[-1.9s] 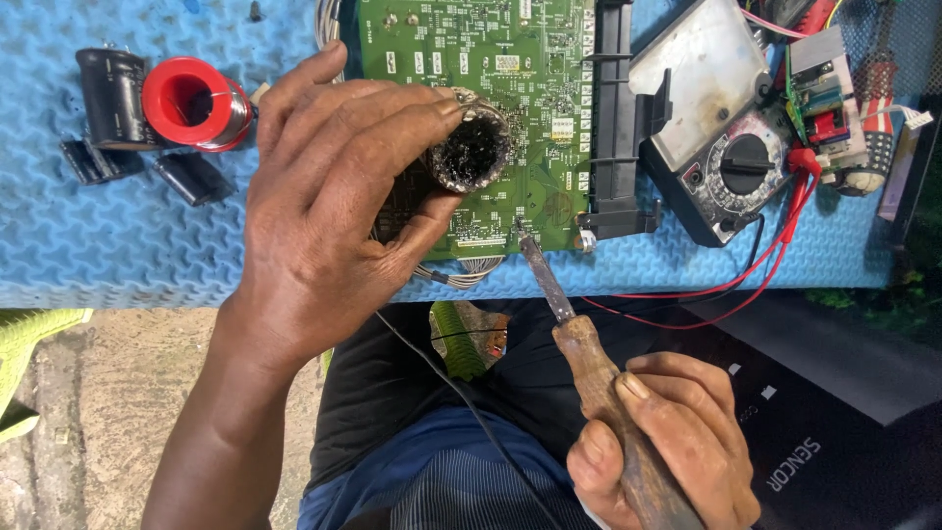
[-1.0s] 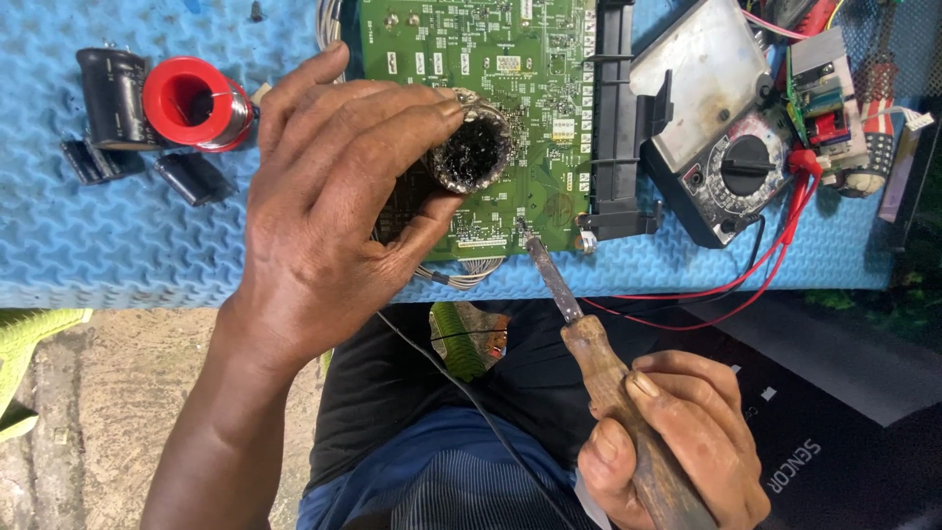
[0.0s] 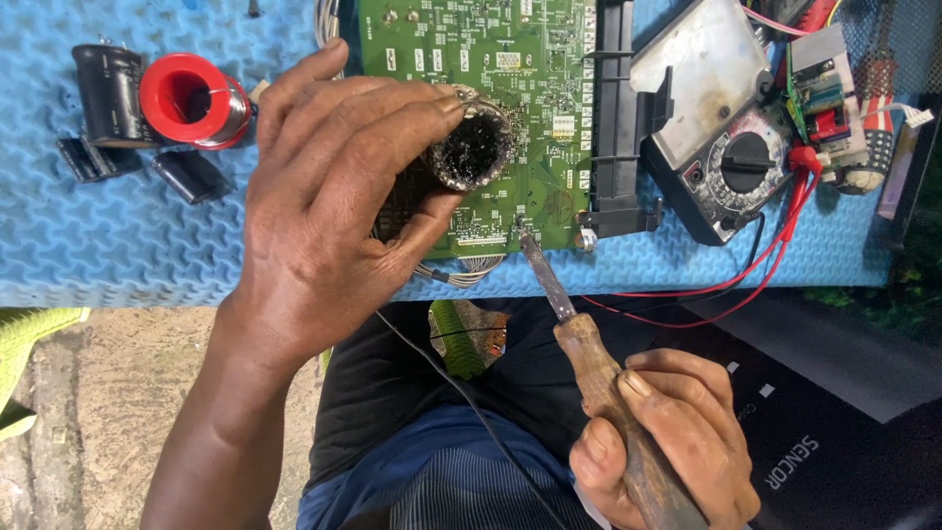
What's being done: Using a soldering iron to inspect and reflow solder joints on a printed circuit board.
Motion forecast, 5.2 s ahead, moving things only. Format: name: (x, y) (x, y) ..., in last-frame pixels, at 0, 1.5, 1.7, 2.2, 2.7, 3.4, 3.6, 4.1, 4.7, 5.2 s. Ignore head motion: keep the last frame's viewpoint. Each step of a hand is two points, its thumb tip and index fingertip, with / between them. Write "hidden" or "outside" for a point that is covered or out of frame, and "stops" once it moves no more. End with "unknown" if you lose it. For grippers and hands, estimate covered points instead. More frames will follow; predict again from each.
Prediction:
wooden-handled soldering iron: (598, 380) (607, 376) (608, 375) (597, 381) (595, 379) (615, 333) (601, 320) (603, 325) (658, 368) (646, 362)
left hand: (458, 166)/(451, 115) (459, 166)/(450, 116) (457, 164)/(448, 117) (457, 162)/(448, 115) (459, 164)/(450, 113) (459, 170)/(458, 120) (454, 167)/(460, 122) (452, 163)/(466, 130) (467, 173)/(458, 118) (466, 173)/(457, 118)
right hand: (594, 425)/(628, 397) (608, 422)/(634, 394) (611, 421)/(640, 395) (592, 424)/(625, 400) (589, 419)/(624, 399) (625, 388)/(652, 334) (604, 372)/(633, 322) (596, 376)/(635, 332) (678, 415)/(703, 379) (666, 402)/(685, 368)

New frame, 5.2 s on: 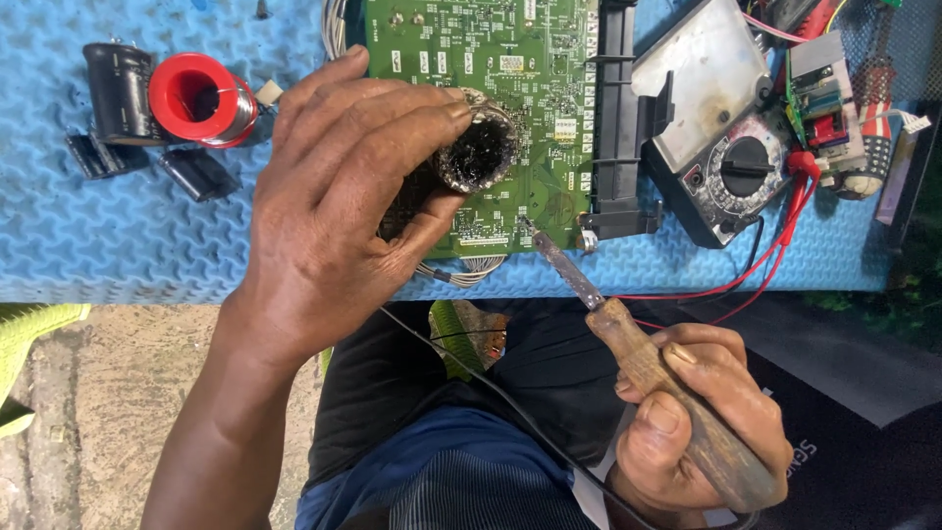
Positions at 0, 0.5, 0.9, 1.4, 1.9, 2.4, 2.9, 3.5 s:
wooden-handled soldering iron: (643, 362) (629, 368) (629, 369) (600, 380) (570, 390) (564, 390) (599, 389) (619, 397)
round tin of dark flux: (478, 149) (477, 149) (476, 149) (476, 148) (475, 148) (471, 145) (465, 130) (464, 134)
left hand: (467, 173)/(458, 119) (464, 169)/(458, 119) (462, 171)/(457, 118) (463, 169)/(453, 119) (465, 167)/(454, 115) (464, 168)/(445, 111) (469, 169)/(437, 83) (312, 137)/(234, 49)
right hand: (663, 402)/(682, 369) (640, 414)/(662, 382) (637, 415)/(661, 383) (598, 420)/(631, 393) (555, 426)/(595, 411) (547, 424)/(592, 416) (587, 428)/(630, 407) (612, 437)/(654, 420)

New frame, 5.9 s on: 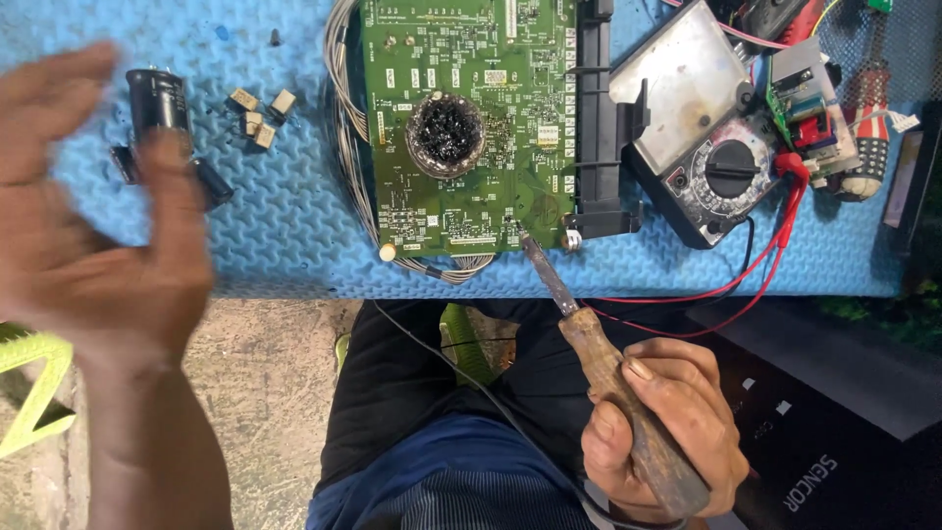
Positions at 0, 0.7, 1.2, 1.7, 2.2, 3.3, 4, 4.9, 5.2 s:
wooden-handled soldering iron: (606, 368) (602, 359) (601, 360) (576, 382) (551, 374) (506, 373) (603, 372) (597, 360) (603, 357)
left hand: (154, 116)/(109, 91) (393, 148)/(385, 105) (395, 158)/(379, 93) (375, 140)/(378, 88) (379, 148)/(378, 89) (384, 151)/(383, 95) (390, 160)/(391, 104) (390, 156)/(396, 103) (402, 165)/(399, 105)
right hand: (605, 412)/(631, 382) (604, 401)/(628, 368) (605, 403)/(632, 366) (564, 422)/(600, 396) (526, 410)/(567, 395) (478, 402)/(518, 390) (608, 413)/(648, 390) (607, 393)/(634, 373) (616, 392)/(638, 371)

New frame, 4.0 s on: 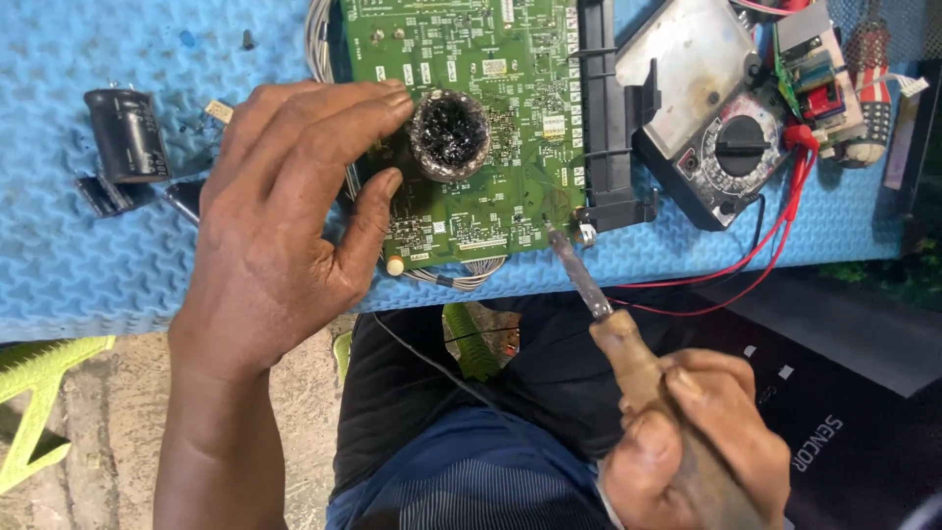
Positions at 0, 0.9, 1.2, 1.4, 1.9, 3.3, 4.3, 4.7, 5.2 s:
wooden-handled soldering iron: (642, 377) (634, 364) (638, 360) (633, 362) (629, 362) (602, 375) (576, 380) (603, 382) (607, 372)
left hand: (398, 171)/(398, 111) (398, 167)/(403, 109) (410, 174)/(406, 112) (415, 179)/(408, 111) (420, 182)/(406, 111) stops
right hand: (651, 419)/(692, 392) (649, 399)/(673, 374) (659, 398)/(675, 370) (650, 403)/(674, 370) (636, 407)/(660, 374) (597, 418)/(631, 396) (566, 421)/(599, 400) (593, 425)/(631, 401) (605, 417)/(637, 392)

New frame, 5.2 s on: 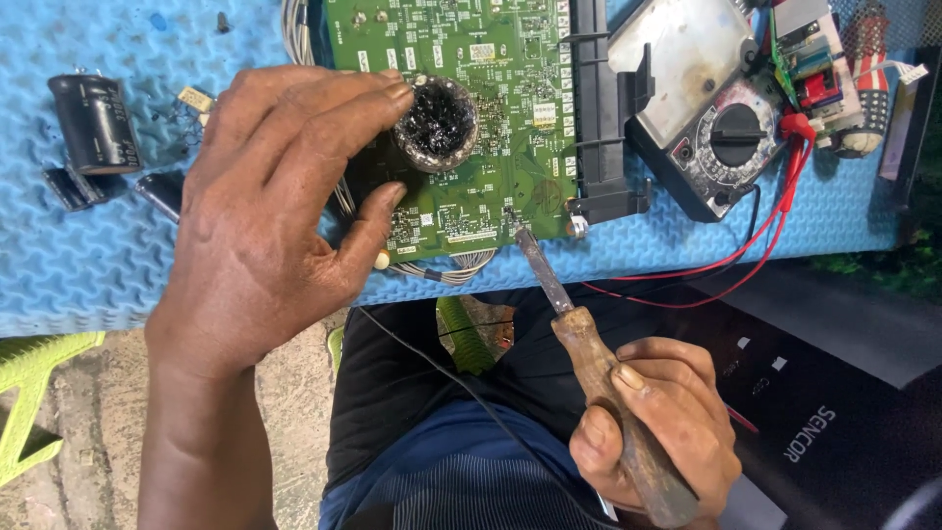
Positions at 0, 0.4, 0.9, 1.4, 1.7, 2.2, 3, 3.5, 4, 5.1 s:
wooden-handled soldering iron: (598, 368) (607, 363) (617, 355) (620, 354) (666, 369) (658, 342) (628, 350) (626, 352) (617, 353) (602, 366)
left hand: (406, 178)/(395, 104) (408, 176)/(394, 104) (419, 188)/(398, 104) (429, 193)/(399, 105) (428, 197)/(399, 106) stops
right hand: (595, 414)/(628, 388) (610, 410)/(641, 377) (622, 408)/(650, 371) (623, 405)/(649, 372) (673, 457)/(715, 401) (679, 427)/(703, 353) (615, 381)/(641, 347) (612, 380)/(638, 347) (605, 386)/(633, 353) (591, 397)/(618, 368)

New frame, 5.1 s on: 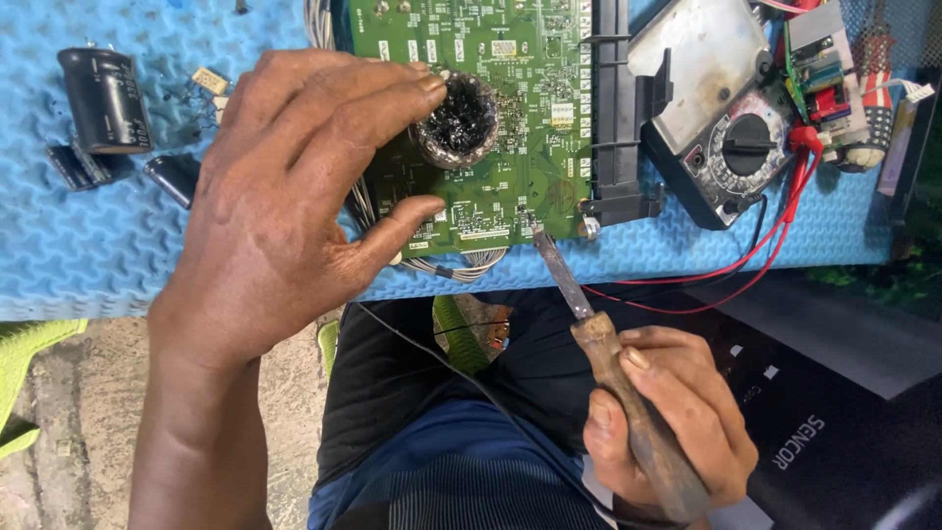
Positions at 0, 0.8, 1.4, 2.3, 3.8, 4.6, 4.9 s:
wooden-handled soldering iron: (614, 370) (590, 371) (568, 379) (577, 382) (613, 364) stops
right hand: (602, 400)/(629, 371) (575, 398)/(607, 373) (548, 398)/(584, 381) (557, 401)/(597, 385) (602, 391)/(634, 363) stops

